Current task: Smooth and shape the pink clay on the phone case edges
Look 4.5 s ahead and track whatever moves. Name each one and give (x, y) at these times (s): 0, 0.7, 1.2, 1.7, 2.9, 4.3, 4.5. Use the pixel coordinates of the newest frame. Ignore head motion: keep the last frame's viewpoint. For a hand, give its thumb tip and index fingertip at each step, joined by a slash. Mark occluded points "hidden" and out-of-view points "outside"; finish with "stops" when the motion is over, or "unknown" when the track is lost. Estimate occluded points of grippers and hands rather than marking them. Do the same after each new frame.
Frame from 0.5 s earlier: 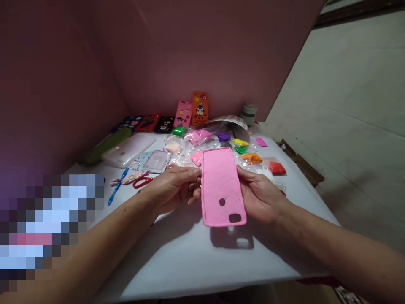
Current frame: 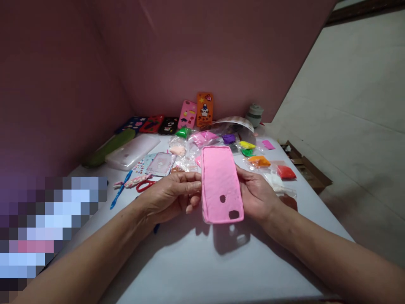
pink clay-covered phone case: (221, 183) (221, 183) (223, 182) (224, 183) (224, 179) (231, 175) (231, 175)
left hand: (206, 187)/(209, 188) (209, 187)/(209, 191) (210, 195)/(210, 194) (210, 204)/(212, 197) (206, 190)/(207, 179) (198, 185)/(198, 189) (197, 185)/(198, 191)
right hand: (228, 168)/(212, 166) (230, 168)/(214, 167) (231, 168)/(219, 166) (231, 168)/(214, 166) (220, 190)/(219, 177) (216, 189)/(217, 181) (215, 190)/(216, 182)

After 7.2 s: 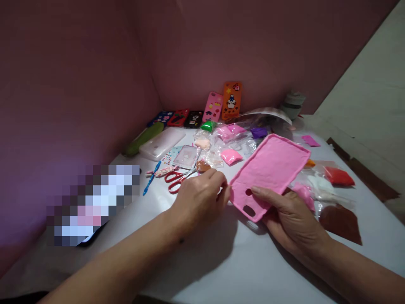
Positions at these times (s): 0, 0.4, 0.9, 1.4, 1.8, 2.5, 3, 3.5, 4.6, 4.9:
pink clay-covered phone case: (269, 176) (262, 178) (260, 179) (261, 179) (262, 178) (265, 178) (265, 179) (264, 178) (246, 183) (244, 187)
left hand: (225, 186)/(223, 192) (235, 180)/(224, 193) (237, 187)/(227, 196) (237, 190)/(233, 197) (235, 192)/(235, 198) (238, 204)/(239, 173) (241, 204)/(238, 171) (246, 205)/(240, 167) (246, 204)/(238, 173) (244, 203)/(235, 177)
right hand: (252, 186)/(256, 184) (256, 187)/(258, 180) (255, 189)/(258, 183) (255, 188)/(263, 185) (257, 187)/(258, 180) (259, 184)/(261, 175) (258, 186)/(259, 176) (253, 187)/(253, 166) (240, 202)/(236, 185) (240, 206)/(237, 184)

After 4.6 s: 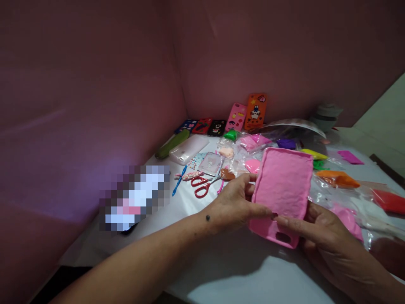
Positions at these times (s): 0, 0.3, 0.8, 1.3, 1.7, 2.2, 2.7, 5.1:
pink clay-covered phone case: (282, 194) (279, 199) (275, 195) (276, 195) (277, 194) (275, 194) (274, 194) (275, 199)
left hand: (284, 217)/(270, 184) (280, 215)/(268, 187) (277, 210)/(272, 185) (274, 209)/(274, 183) (276, 209)/(277, 184) (275, 208)/(273, 183) (269, 207)/(262, 185) (268, 217)/(268, 189)
right hand: (276, 213)/(269, 196) (276, 217)/(270, 194) (282, 214)/(272, 193) (288, 216)/(275, 192) (287, 216)/(276, 194) (286, 216)/(272, 192) (287, 209)/(272, 192) unknown

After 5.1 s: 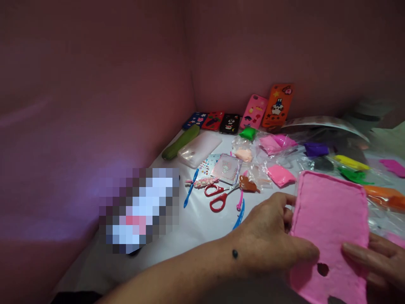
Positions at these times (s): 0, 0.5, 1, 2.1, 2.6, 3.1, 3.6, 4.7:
pink clay-covered phone case: (330, 236) (328, 243) (333, 254) (349, 271) (358, 259) (364, 267) (367, 272) (359, 282)
left hand: (327, 266)/(312, 215) (329, 269)/(308, 218) (343, 280)/(322, 226) (344, 241)/(334, 209) (330, 232)/(328, 223) (335, 242)/(329, 228) (332, 240)/(328, 233) (331, 241)/(331, 224)

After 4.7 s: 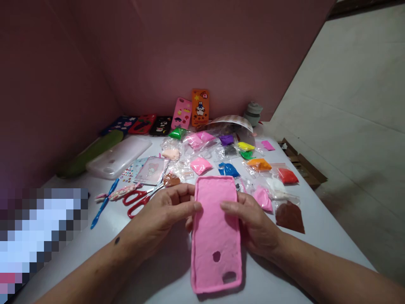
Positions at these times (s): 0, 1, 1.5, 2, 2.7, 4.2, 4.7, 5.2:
pink clay-covered phone case: (216, 231) (219, 235) (229, 241) (240, 272) (239, 272) (244, 282) (243, 287) (240, 276)
left hand: (205, 210)/(212, 197) (207, 205)/(205, 206) (196, 188)/(196, 181) (211, 218)/(224, 225) (212, 219)/(228, 224) (224, 237)/(241, 246) (230, 247)/(252, 251) (216, 219)/(228, 212)
right hand: (219, 205)/(207, 201) (232, 179)/(228, 188) (222, 191)/(222, 200) (217, 225)/(223, 235) (216, 229)/(228, 248) (221, 232)/(226, 245) (217, 236)/(222, 245) (215, 218)/(226, 232)

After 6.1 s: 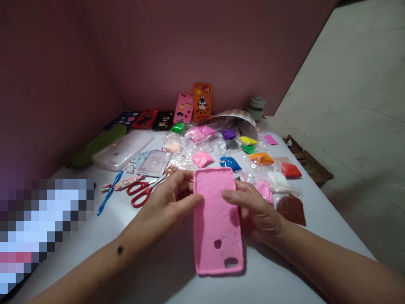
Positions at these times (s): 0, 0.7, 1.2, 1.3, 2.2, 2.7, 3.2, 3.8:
pink clay-covered phone case: (217, 219) (215, 227) (215, 224) (215, 219) stops
left hand: (208, 194)/(207, 182) (197, 179)/(200, 187) (201, 185)/(202, 192) (200, 183)/(197, 195) (199, 192)/(196, 200) (196, 189)/(197, 195) (196, 191)/(197, 194) (194, 181)/(185, 196)
right hand: (223, 193)/(211, 189) (219, 207)/(214, 199) (220, 203)/(209, 190) (221, 198)/(213, 188) (219, 203)/(217, 205) (220, 199)/(214, 196) (220, 198)/(215, 196) (223, 198)/(220, 192)

